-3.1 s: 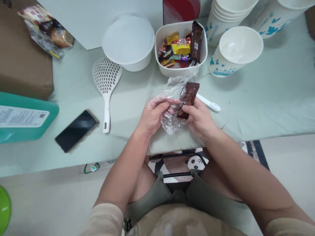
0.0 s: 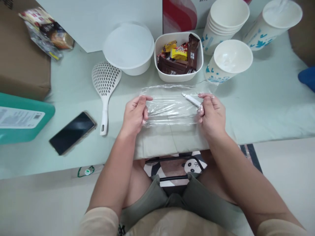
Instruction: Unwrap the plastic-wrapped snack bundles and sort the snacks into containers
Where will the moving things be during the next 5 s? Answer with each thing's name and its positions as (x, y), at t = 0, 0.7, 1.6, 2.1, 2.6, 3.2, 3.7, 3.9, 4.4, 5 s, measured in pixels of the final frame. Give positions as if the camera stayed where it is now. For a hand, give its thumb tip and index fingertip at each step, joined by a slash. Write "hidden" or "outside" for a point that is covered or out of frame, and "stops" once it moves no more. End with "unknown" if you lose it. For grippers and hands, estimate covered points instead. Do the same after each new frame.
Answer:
clear plastic wrap: (173, 106) (170, 117) (169, 111) (167, 109) (169, 108) (178, 110) (177, 114) (177, 120) (173, 116) (201, 90)
left hand: (149, 91)/(152, 101) (143, 106)/(144, 112) (147, 109)/(145, 108) (150, 110)/(146, 104) (150, 110)/(149, 106) (166, 121)/(166, 123) (175, 118)/(179, 121) (177, 119)/(179, 118) (177, 114)/(173, 112) (177, 108)/(174, 109)

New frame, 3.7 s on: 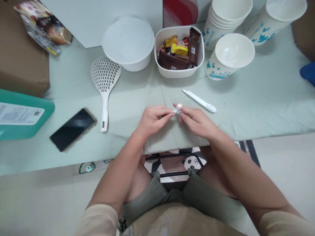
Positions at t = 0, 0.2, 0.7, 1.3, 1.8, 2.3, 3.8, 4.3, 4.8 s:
clear plastic wrap: (178, 109) (177, 115) (173, 112) (202, 85) (232, 57) hidden hidden hidden hidden
white paper cup with blue print: (230, 57) (230, 57) (230, 57) (230, 57) (230, 57) (228, 55) outside outside outside
left hand: (176, 114)/(179, 116) (178, 115)/(180, 114) (177, 109)/(174, 107) (178, 103)/(175, 105) (181, 111)/(181, 116) (180, 109)/(180, 115) unknown
right hand: (180, 115)/(182, 123) (177, 120)/(182, 131) (175, 111)/(182, 113) (175, 114)/(162, 104) (230, 64)/(222, 57) (222, 71)/(218, 69) (264, 17)/(266, 16) (247, 34)/(250, 26) (193, 69)/(190, 69)

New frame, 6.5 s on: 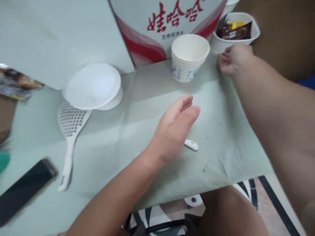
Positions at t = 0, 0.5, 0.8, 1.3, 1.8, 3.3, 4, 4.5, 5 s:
clear plastic bowl: (93, 87) (92, 91) (101, 89) (115, 59) (151, 93) stops
white utility knife: (190, 144) (190, 144) (190, 144) (190, 144) (190, 144) (134, 145) (152, 150) (145, 157) (151, 146)
bundle of dark and yellow snack packets: (14, 90) (14, 90) (14, 90) (14, 90) (14, 90) (17, 119) (128, 155) (117, 157) (117, 154)
clear plastic wrap: (14, 90) (14, 90) (14, 90) (14, 90) (14, 90) (17, 119) (128, 155) (117, 157) (117, 154)
left hand: (197, 105)/(196, 99) (44, 137)/(68, 124) (41, 139)/(66, 124) (28, 153)/(60, 139) (64, 138)/(66, 136) (19, 134)/outside (125, 164)/(118, 141) (101, 162)/(112, 149) (104, 152)/(111, 143)

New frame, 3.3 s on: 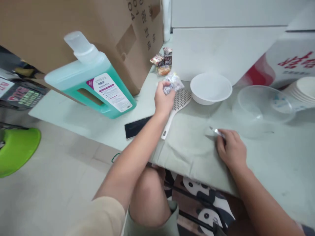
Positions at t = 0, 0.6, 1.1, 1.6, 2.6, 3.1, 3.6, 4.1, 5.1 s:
white utility knife: (219, 132) (249, 141) (244, 143) (241, 139) (225, 136) (221, 141) (256, 143) (277, 153) (277, 153)
bundle of dark and yellow snack packets: (172, 83) (227, 135) (223, 132) (218, 130) (216, 126) (203, 114) (226, 132) (241, 147) (230, 133)
clear plastic wrap: (172, 83) (227, 135) (223, 132) (218, 130) (216, 126) (203, 114) (226, 132) (242, 146) (232, 125)
left hand: (173, 91)/(170, 86) (226, 139)/(220, 123) (230, 128)/(217, 126) (223, 124)/(213, 122) (218, 116)/(215, 115) (201, 102)/(205, 104) (234, 134)/(223, 122) (251, 150)/(242, 140) (239, 130)/(227, 125)
right hand: (218, 135)/(217, 131) (231, 136)/(232, 132) (226, 139)/(234, 129) (238, 144)/(230, 133) (224, 144)/(219, 128) (221, 152)/(213, 136) (257, 148)/(256, 141) (259, 144)/(256, 146) (241, 151)/(236, 152)

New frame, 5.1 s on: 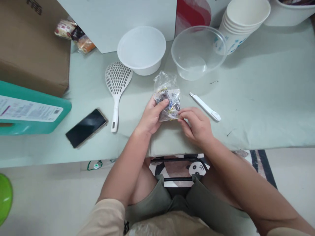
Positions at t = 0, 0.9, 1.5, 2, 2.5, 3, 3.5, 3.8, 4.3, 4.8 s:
bundle of dark and yellow snack packets: (168, 104) (176, 106) (172, 106) (161, 99) (175, 108) (174, 104) (180, 105) (179, 108) (186, 106) (188, 106)
clear plastic wrap: (167, 95) (175, 97) (171, 99) (172, 103) (172, 101) (172, 102) (176, 99) (174, 98) (171, 103) (174, 106)
left hand: (171, 99)/(167, 95) (173, 106)/(176, 100) (170, 104)/(170, 92) (155, 98)/(158, 95) (180, 110)/(167, 95) (162, 97)/(167, 98) (183, 107)/(177, 93) (165, 97)/(173, 96) (163, 97)/(174, 94) (166, 99)/(176, 94)
right hand: (179, 119)/(177, 122) (173, 117)/(179, 112) (182, 112)/(181, 116) (197, 100)/(198, 105) (181, 114)/(188, 103) (182, 113)/(184, 102) (178, 113)/(181, 106) (177, 115)/(180, 109) (175, 115)/(184, 101) (179, 113)/(184, 103)

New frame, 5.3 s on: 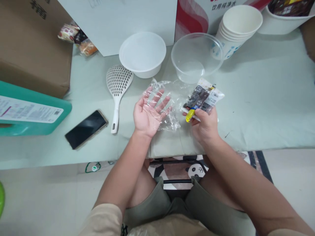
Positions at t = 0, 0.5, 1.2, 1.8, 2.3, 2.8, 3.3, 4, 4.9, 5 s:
bundle of dark and yellow snack packets: (202, 100) (197, 86) (190, 67) stops
clear plastic wrap: (163, 105) (167, 107) (203, 108) (205, 108) (200, 111) (200, 110) (188, 108) (180, 122) (185, 109) (186, 113)
white paper cup with blue print: (242, 21) (242, 21) (242, 21) (238, 19) (238, 21) outside (262, 64) (240, 75) stops
left hand: (144, 95)/(153, 87) (152, 94)/(161, 85) (184, 91)/(193, 79) (189, 91)/(197, 81) (185, 94)/(193, 84) (185, 94)/(192, 84) (174, 90)/(179, 79) (164, 99)/(176, 94) (169, 108)/(171, 106) (180, 123)/(173, 111)

